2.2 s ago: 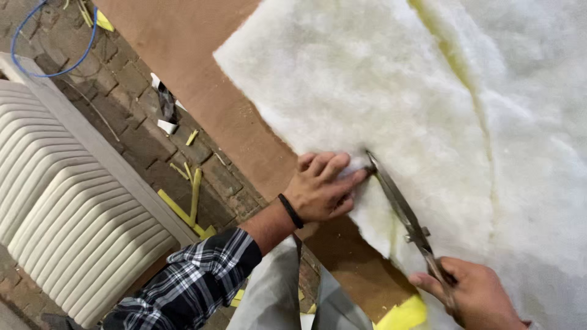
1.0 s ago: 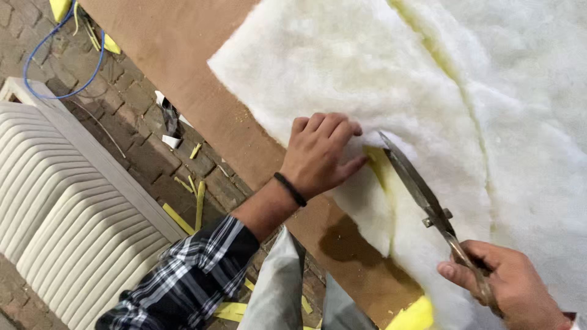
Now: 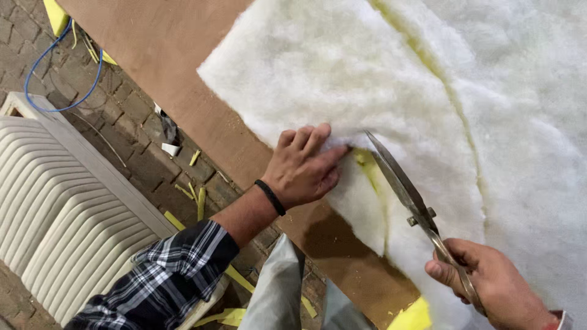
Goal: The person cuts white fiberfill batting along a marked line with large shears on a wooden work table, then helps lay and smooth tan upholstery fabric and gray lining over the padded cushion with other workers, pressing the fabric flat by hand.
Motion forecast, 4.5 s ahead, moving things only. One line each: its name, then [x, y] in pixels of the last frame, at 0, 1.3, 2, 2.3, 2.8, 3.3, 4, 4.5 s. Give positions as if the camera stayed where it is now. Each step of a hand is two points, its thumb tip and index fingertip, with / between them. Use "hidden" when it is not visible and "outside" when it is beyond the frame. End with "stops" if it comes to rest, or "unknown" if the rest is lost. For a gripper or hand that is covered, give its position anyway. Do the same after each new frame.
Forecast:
large metal shears: [421, 215] [397, 203] [392, 167] [388, 161] [384, 143] [378, 121] [352, 86] [347, 77]
left hand: [334, 172]/[344, 145] [339, 181]/[349, 159] [346, 182]/[354, 157] [343, 179]/[353, 156] [294, 88]/[267, 44] [295, 85]/[268, 41] [299, 85]/[269, 41] [301, 87]/[270, 42]
right hand: [428, 261]/[441, 268] [390, 253]/[404, 253] [392, 207]/[412, 218] [392, 204]/[426, 215] [382, 186]/[422, 194] [380, 146]/[400, 164] [353, 117]/[373, 133] [343, 106]/[370, 121]

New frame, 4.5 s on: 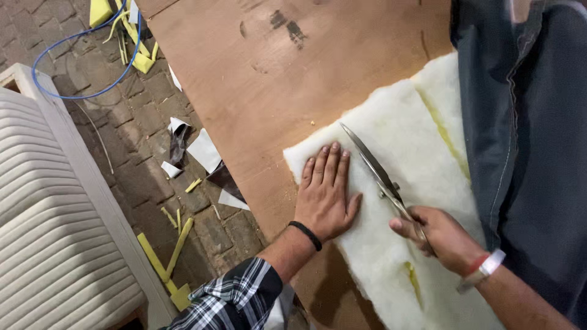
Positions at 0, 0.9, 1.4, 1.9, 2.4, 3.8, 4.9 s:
large metal shears: [388, 188] [370, 169] [397, 199] [456, 278] [453, 286] [453, 245] outside
left hand: [358, 193]/[342, 151] [356, 194]/[341, 151] [352, 191]/[337, 149] [373, 248]/[385, 233] [365, 245]/[371, 230] [193, 300]/[201, 276] outside
right hand: [388, 218]/[406, 236] [369, 202]/[393, 218] [395, 245]/[416, 266] outside [355, 259]/[378, 241] [432, 276]/[443, 282] outside

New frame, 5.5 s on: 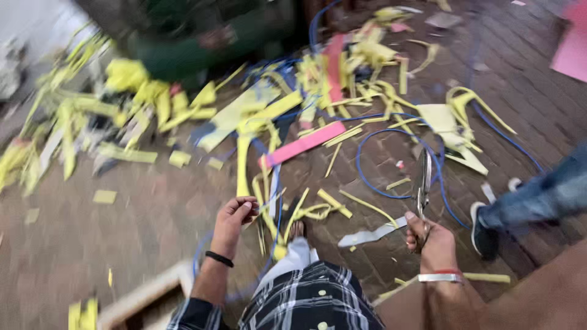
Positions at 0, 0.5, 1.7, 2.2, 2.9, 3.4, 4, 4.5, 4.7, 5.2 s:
large metal shears: [422, 197] [465, 125] outside outside outside hidden hidden hidden hidden hidden
left hand: [247, 205]/[253, 201] [349, 86]/[354, 87] outside outside outside outside outside outside outside outside
right hand: [409, 215]/[408, 226] [445, 140]/[442, 151] outside outside outside outside outside outside outside outside

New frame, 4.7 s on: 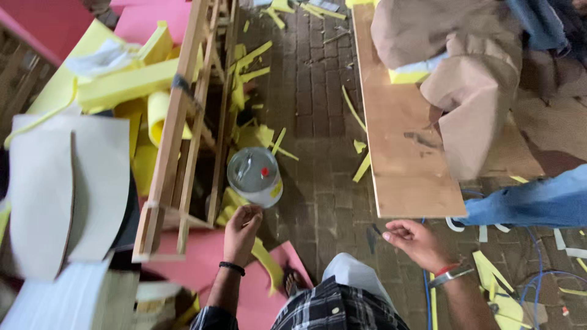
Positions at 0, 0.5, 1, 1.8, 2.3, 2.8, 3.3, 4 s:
tan and blue-gray upholstery fabric cover: [463, 69] [463, 69] [463, 69] [464, 92] [465, 23] [453, 15] [416, 78] [441, 46]
left hand: [259, 216]/[259, 211] [294, 124]/[294, 119] [310, 62]/[311, 61] [345, 14]/[345, 21] outside outside [337, 8]/[340, 13] outside
right hand: [386, 235]/[386, 228] [387, 150]/[386, 152] [379, 107]/[381, 109] [403, 106]/[411, 120] [410, 6]/[406, 3] [416, 83]/[419, 91] [356, 118]/[347, 122] [474, 9]/[481, 16]

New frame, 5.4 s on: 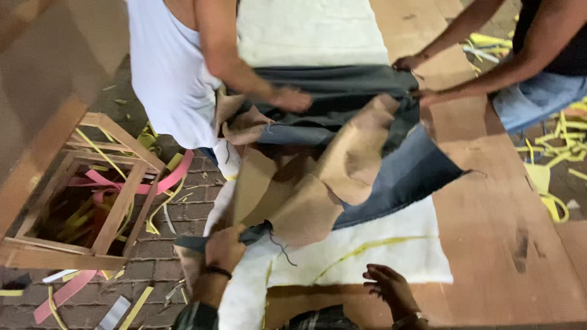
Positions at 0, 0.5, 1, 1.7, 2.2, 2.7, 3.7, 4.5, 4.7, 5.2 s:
tan and blue-gray upholstery fabric cover: [316, 174] [302, 172] [309, 161] [308, 155] [321, 169] [324, 155] [324, 170] [327, 178] stops
left hand: [238, 241]/[245, 228] [222, 270]/[229, 259] [230, 293]/[235, 286] [252, 324]/[255, 309] [278, 325]/[274, 320] [257, 325]/[259, 314] [209, 273]/[219, 266] [220, 186]/[231, 181] [233, 172]/[248, 167] [283, 147]/[294, 135]
right hand: [374, 270]/[369, 267] [362, 251]/[356, 251] [363, 259]/[358, 259] [337, 231]/[340, 235] [357, 260]/[365, 265] [344, 251]/[356, 257] outside [261, 257]/[268, 261] [246, 245]/[255, 250] [280, 193]/[288, 196]

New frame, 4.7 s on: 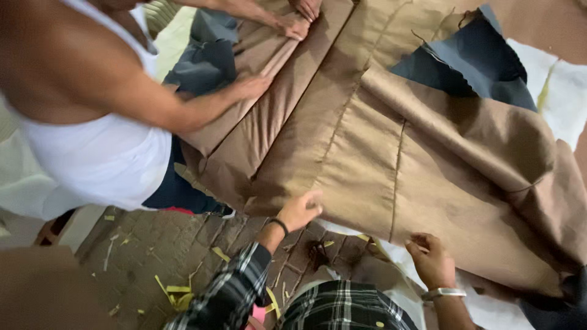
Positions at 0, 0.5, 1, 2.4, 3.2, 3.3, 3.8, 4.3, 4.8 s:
tan and blue-gray upholstery fabric cover: [376, 128] [376, 128] [376, 128] [295, 123] [309, 83] stops
left hand: [321, 211]/[322, 193] [318, 146]/[309, 128] [310, 137]/[299, 122] [225, 181]/[212, 183] [299, 148]/[293, 130] [309, 142]/[303, 122] [324, 112]/[316, 93] [294, 167]/[277, 156] [267, 198]/[251, 197]
right hand: [409, 242]/[414, 237] [370, 178]/[374, 172] [306, 123]/[307, 116] [251, 134]/[259, 124] [303, 117]/[299, 96] [311, 98]/[313, 69] [319, 72]/[332, 46] [315, 108]/[320, 101] [274, 185]/[277, 176]

